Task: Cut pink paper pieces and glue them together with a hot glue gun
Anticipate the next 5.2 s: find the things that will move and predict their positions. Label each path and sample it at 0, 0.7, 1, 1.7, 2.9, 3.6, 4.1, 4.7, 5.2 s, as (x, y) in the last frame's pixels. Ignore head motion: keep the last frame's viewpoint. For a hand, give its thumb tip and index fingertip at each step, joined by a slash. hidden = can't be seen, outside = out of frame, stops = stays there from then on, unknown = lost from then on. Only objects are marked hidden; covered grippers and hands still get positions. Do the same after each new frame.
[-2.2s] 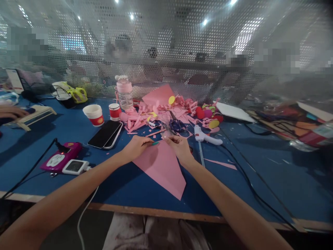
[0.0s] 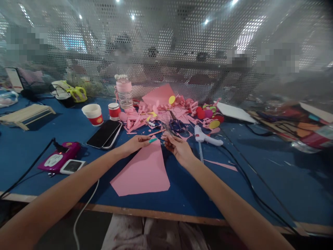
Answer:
pink paper sheet with trimmed corners: (144, 172) (148, 169) (148, 168) (156, 149) (160, 151) (156, 172) (156, 175) (157, 173) (155, 168)
left hand: (154, 142)/(153, 142) (154, 155)/(156, 143) (155, 149)/(157, 142) (150, 146)/(150, 137) (151, 139)/(150, 133) (155, 150)/(156, 145) (157, 151)/(158, 146) (157, 150)/(157, 145) (154, 148)/(154, 142)
right hand: (166, 134)/(167, 136) (167, 133)/(167, 134) (164, 136)/(164, 136) (174, 133)/(174, 131) (181, 127)/(180, 128) (166, 134)/(167, 133) (167, 133)/(167, 133) (166, 134)/(165, 133) (170, 133)/(171, 131)

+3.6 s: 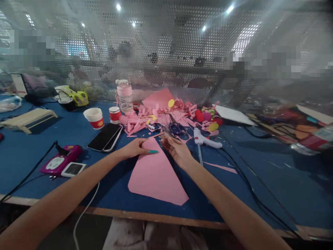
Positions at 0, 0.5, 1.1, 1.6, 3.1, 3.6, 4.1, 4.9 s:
pink paper sheet with trimmed corners: (156, 175) (155, 178) (157, 175) (155, 170) (155, 142) (151, 136) (146, 123) (137, 116)
blue-handled scissors: (175, 126) (175, 126) (175, 126) (175, 126) (175, 126) (173, 122) (173, 126) (176, 137)
left hand: (155, 153)/(156, 148) (156, 153)/(157, 149) (156, 152)/(157, 147) (154, 151)/(154, 144) (151, 141)/(143, 122) (148, 136)/(145, 125) (139, 128)/(138, 120) (140, 127)/(133, 114)
right hand: (166, 137)/(166, 136) (166, 136)/(166, 136) (166, 136)/(165, 136) (169, 136)/(170, 134) (181, 129)/(181, 129) (173, 119)/(176, 117) unknown

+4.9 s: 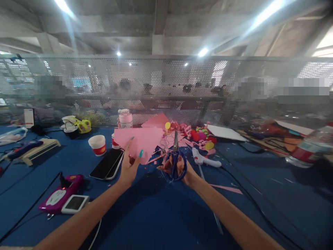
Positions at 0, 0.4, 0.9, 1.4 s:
blue-handled scissors: (175, 160) (179, 165) (172, 164) (169, 168)
left hand: (142, 152)/(135, 140) (145, 154)/(135, 138) (143, 154)/(128, 138) (148, 159)/(140, 146)
right hand: (177, 162)/(171, 162) (179, 159)/(166, 163) (166, 156)/(165, 169) (162, 158)/(165, 174)

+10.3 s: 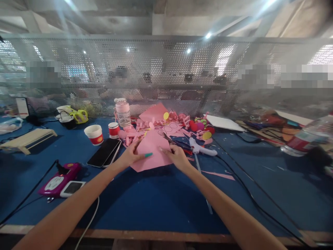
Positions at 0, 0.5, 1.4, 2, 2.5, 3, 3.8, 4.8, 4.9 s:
pink paper sheet with trimmed corners: (152, 151) (150, 153) (152, 148) (150, 149) (147, 147) (146, 144) (133, 141) (146, 172) (146, 173)
left hand: (147, 153)/(146, 139) (147, 156)/(148, 142) (143, 151)/(141, 141) (144, 150)/(142, 145) (143, 148)/(141, 144) (142, 145)/(132, 127) (126, 140)/(126, 136) (138, 157)/(144, 163) (139, 158)/(145, 164)
right hand: (161, 148)/(168, 154) (158, 151)/(165, 156) (161, 148)/(164, 152) (163, 146)/(166, 151) (171, 149)/(173, 147) (169, 152)/(172, 147) (157, 156)/(162, 152) (161, 155)/(163, 149) (162, 155)/(163, 149)

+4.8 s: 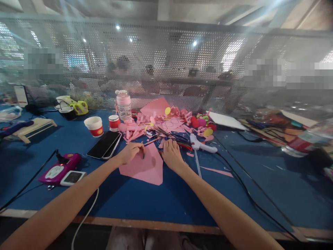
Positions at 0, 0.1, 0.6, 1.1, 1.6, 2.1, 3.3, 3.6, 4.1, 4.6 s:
white hot glue gun with long glue stick: (199, 145) (199, 145) (199, 145) (199, 145) (199, 145) (195, 143) (173, 146) stops
left hand: (138, 151)/(144, 157) (139, 152)/(145, 157) (141, 154)/(149, 153) (153, 161)/(151, 145) (155, 167)/(144, 141) (150, 163)/(150, 147) (149, 154)/(143, 154) stops
right hand: (162, 150)/(164, 144) (162, 150)/(163, 144) (163, 148)/(164, 143) (164, 147)/(163, 145) (162, 151)/(164, 149) (202, 149)/(202, 140) (171, 153)/(169, 153) stops

